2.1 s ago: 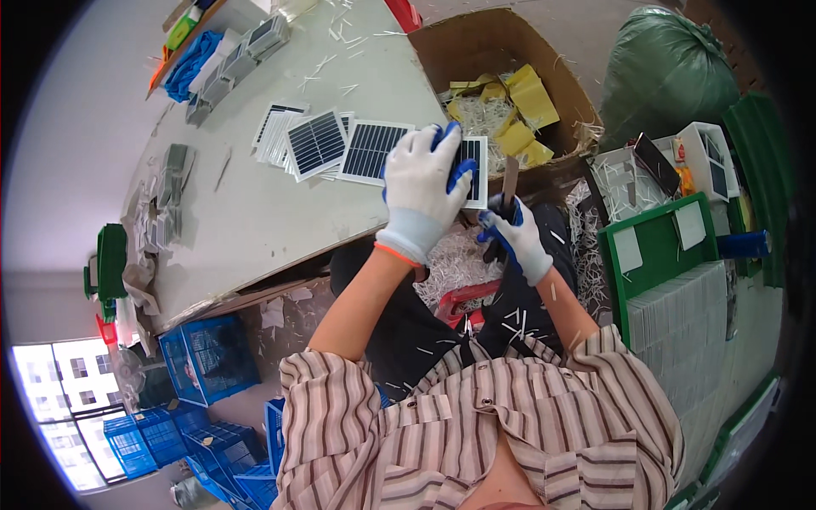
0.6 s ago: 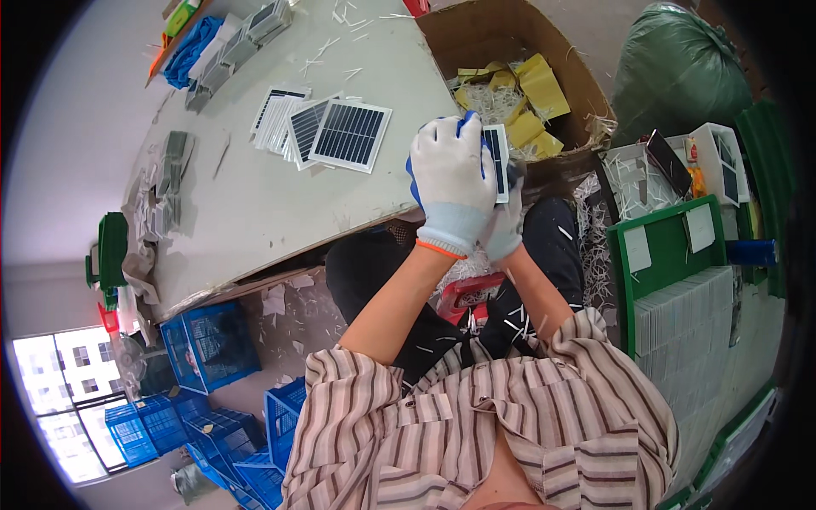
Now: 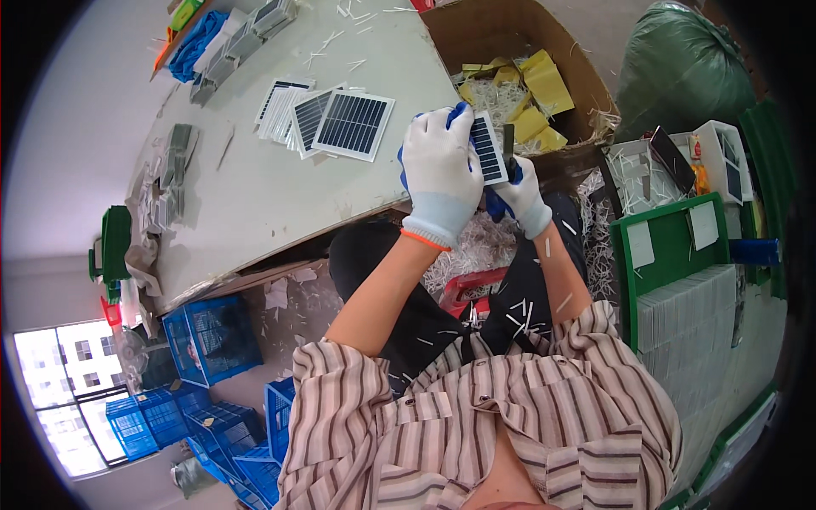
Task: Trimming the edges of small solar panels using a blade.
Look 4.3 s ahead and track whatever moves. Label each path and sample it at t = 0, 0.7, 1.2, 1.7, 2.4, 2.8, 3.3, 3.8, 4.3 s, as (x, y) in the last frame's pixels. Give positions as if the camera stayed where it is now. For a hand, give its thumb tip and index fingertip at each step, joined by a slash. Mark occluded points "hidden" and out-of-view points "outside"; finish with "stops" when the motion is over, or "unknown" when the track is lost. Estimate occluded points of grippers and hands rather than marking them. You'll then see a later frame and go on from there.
trimming blade with dark handle: (509, 148) (512, 175) (514, 194) (523, 164) (509, 191) (516, 170) (508, 182) (684, 249) (648, 205)
small white-edged solar panel: (476, 152) (483, 159) (480, 161) (485, 156) (477, 159) (481, 156) (477, 159) (656, 237) hidden
small white-edged solar panel: (353, 124) (353, 124) (353, 124) (353, 124) (353, 124) (353, 124) (353, 124) (415, 149) (429, 139)
left hand: (465, 146)/(469, 112) (480, 154)/(485, 114) (465, 148)/(469, 117) (474, 152)/(475, 112) (465, 151)/(473, 117) (470, 150)/(474, 114) (444, 144)/(443, 102) (402, 156)/(416, 125) (418, 152)/(419, 114)
right hand: (480, 182)/(481, 179) (471, 133)/(458, 122) (482, 201)/(482, 195) (477, 172)/(492, 150) (477, 211)/(475, 206) (465, 172)/(477, 160) (509, 171)/(504, 147) (667, 233)/(672, 239) (637, 222)/(640, 205)

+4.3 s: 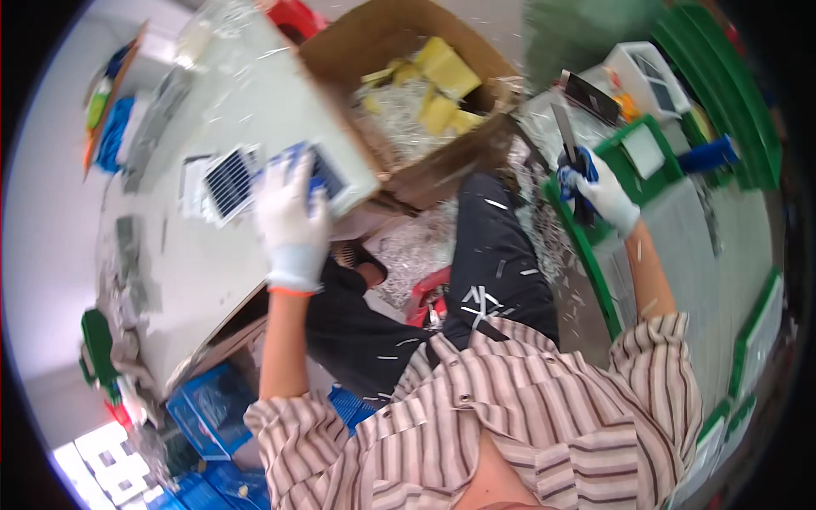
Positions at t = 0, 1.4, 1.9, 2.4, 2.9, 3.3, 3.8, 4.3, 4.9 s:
trimming blade with dark handle: (570, 150) (410, 176) (394, 123) (397, 138) (401, 155) (425, 181) (358, 109) (411, 266) (387, 127)
small white-edged solar panel: (312, 176) (353, 178) (355, 174) (355, 181) (347, 183) (351, 179) (360, 184) (358, 183) (352, 186)
left hand: (312, 190)/(301, 154) (348, 169)/(341, 137) (359, 163)/(343, 131) (362, 171)/(351, 139) (344, 176)/(337, 144) (347, 173)/(336, 136) (369, 177)/(351, 140) (354, 174)/(349, 138) (348, 178)/(328, 139)
right hand: (563, 172)/(562, 153) (383, 203)/(386, 198) (394, 139)/(367, 140) (377, 150)/(370, 144) (386, 198)/(382, 189) (401, 216)/(401, 196) (383, 144)/(357, 144) (400, 266)/(400, 254) (384, 174)/(375, 164)

